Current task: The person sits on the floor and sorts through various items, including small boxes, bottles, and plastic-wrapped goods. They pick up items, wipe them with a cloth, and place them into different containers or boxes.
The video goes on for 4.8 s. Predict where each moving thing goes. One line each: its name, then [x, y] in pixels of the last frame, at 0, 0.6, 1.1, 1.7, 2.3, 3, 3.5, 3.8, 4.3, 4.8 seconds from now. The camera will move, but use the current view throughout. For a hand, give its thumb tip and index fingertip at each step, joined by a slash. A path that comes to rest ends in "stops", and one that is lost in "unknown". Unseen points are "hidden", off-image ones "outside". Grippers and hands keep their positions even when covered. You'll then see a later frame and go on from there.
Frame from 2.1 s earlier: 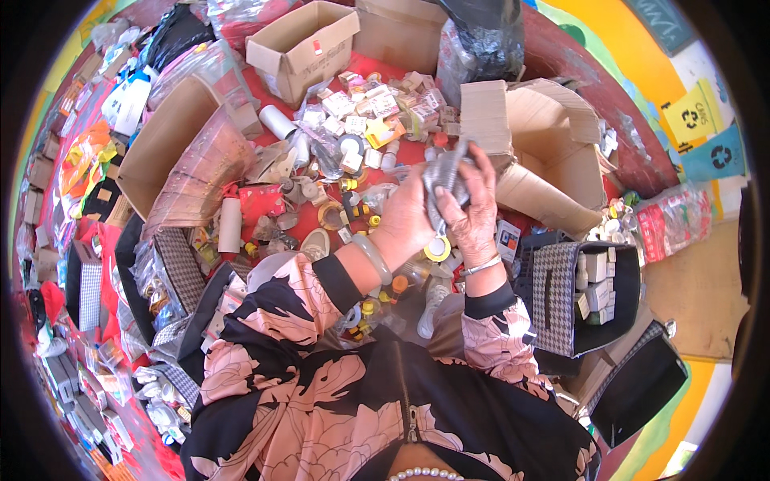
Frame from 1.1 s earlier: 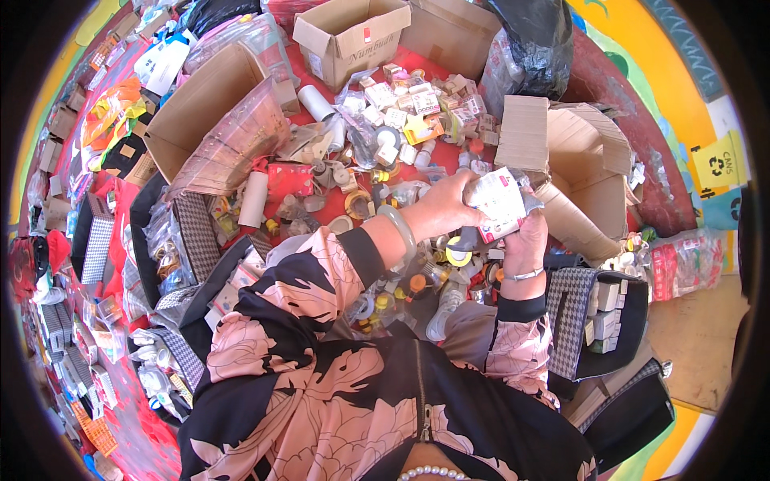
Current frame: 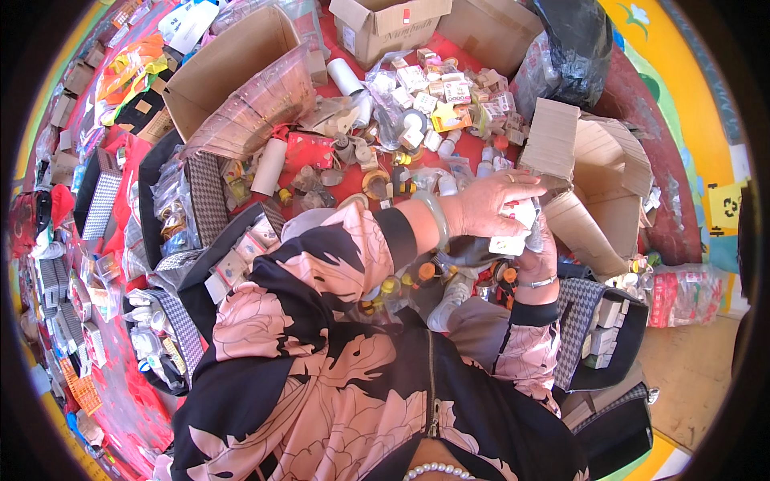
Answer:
small white carton with red label: [515, 224] [511, 175] [522, 165] [530, 167] [520, 168] [510, 172] [501, 183] [510, 183] [501, 196] [492, 215]
grey wiping cloth: [533, 234] [520, 223] [494, 251] [503, 237] [496, 234] [492, 238] [495, 242] [501, 241] [501, 245] [508, 259]
left hand: [518, 233]/[541, 190] [509, 163]/[519, 136] [529, 203]/[534, 130] [519, 182]/[522, 135] [506, 174]/[501, 135] [490, 174]/[496, 143] [492, 165]/[506, 147] [496, 170]/[509, 150] [490, 187]/[510, 180] [495, 199]/[509, 184]
right hand: [538, 206]/[518, 191] [556, 212]/[560, 192] [507, 210]/[538, 168] [512, 201]/[545, 178] [497, 197]/[549, 177] [506, 198]/[538, 178] [531, 197]/[519, 192] [543, 197]/[520, 197] [516, 201]/[521, 190] [522, 215]/[509, 201]

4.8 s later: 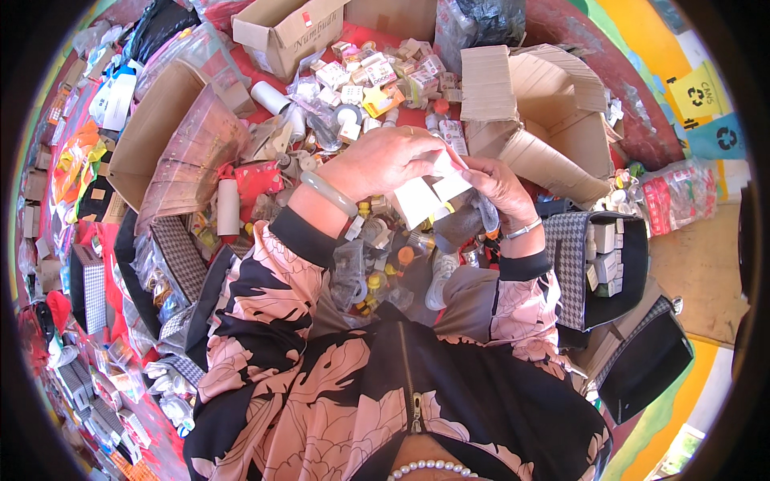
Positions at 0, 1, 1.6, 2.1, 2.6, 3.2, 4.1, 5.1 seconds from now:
small white carton with red label: [433, 183] [438, 141] [434, 142] [445, 131] [433, 106] [434, 101] [131, 133] [162, 164]
grey wiping cloth: [467, 221] [450, 203] [448, 208] [447, 206] [457, 173] [442, 188] [407, 192] [410, 191]
left hand: [428, 166]/[439, 146] [440, 133]/[435, 101] [434, 133]/[430, 106] [452, 125]/[430, 99] [449, 128]/[403, 94] [456, 134]/[418, 96] [134, 120]/[125, 130] [184, 165]/[154, 161]
right hand: [464, 172]/[450, 161] [463, 160]/[463, 132] [455, 163]/[462, 135] [469, 147]/[460, 127] [470, 132]/[459, 124] [459, 142]/[457, 122] [410, 134]/[407, 121] [413, 145]/[410, 134]

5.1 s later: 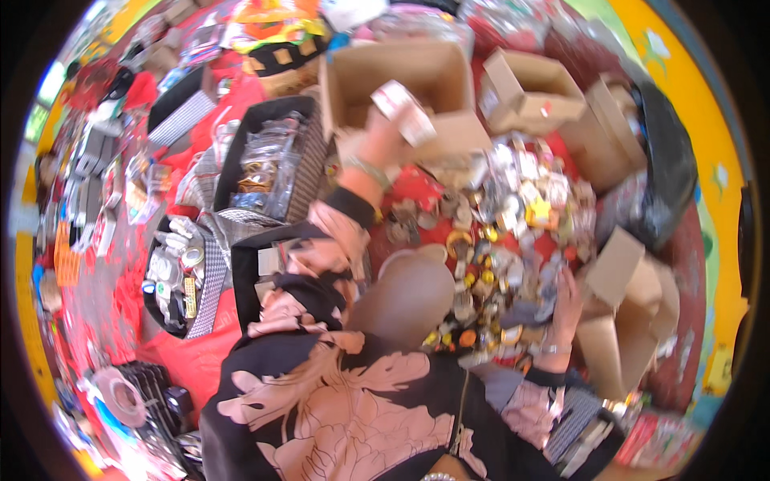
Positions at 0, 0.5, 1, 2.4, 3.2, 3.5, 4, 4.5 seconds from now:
grey wiping cloth: [532, 305] [549, 326] [522, 397] [497, 414] [497, 430] [496, 431] [487, 431] [474, 417]
left hand: [415, 134]/[402, 105] [398, 92]/[405, 85] [443, 292]/[449, 275] [446, 318]/[446, 305] [445, 345]/[453, 337] [436, 356]/[446, 350] [403, 334]/[408, 325] [402, 346]/[409, 338]
right hand: [561, 279]/[562, 269] [589, 298]/[586, 291] [575, 391]/[573, 379] [539, 408]/[535, 397] [537, 443]/[538, 430] [536, 444]/[537, 433] [532, 433]/[529, 422] [518, 418]/[514, 407]

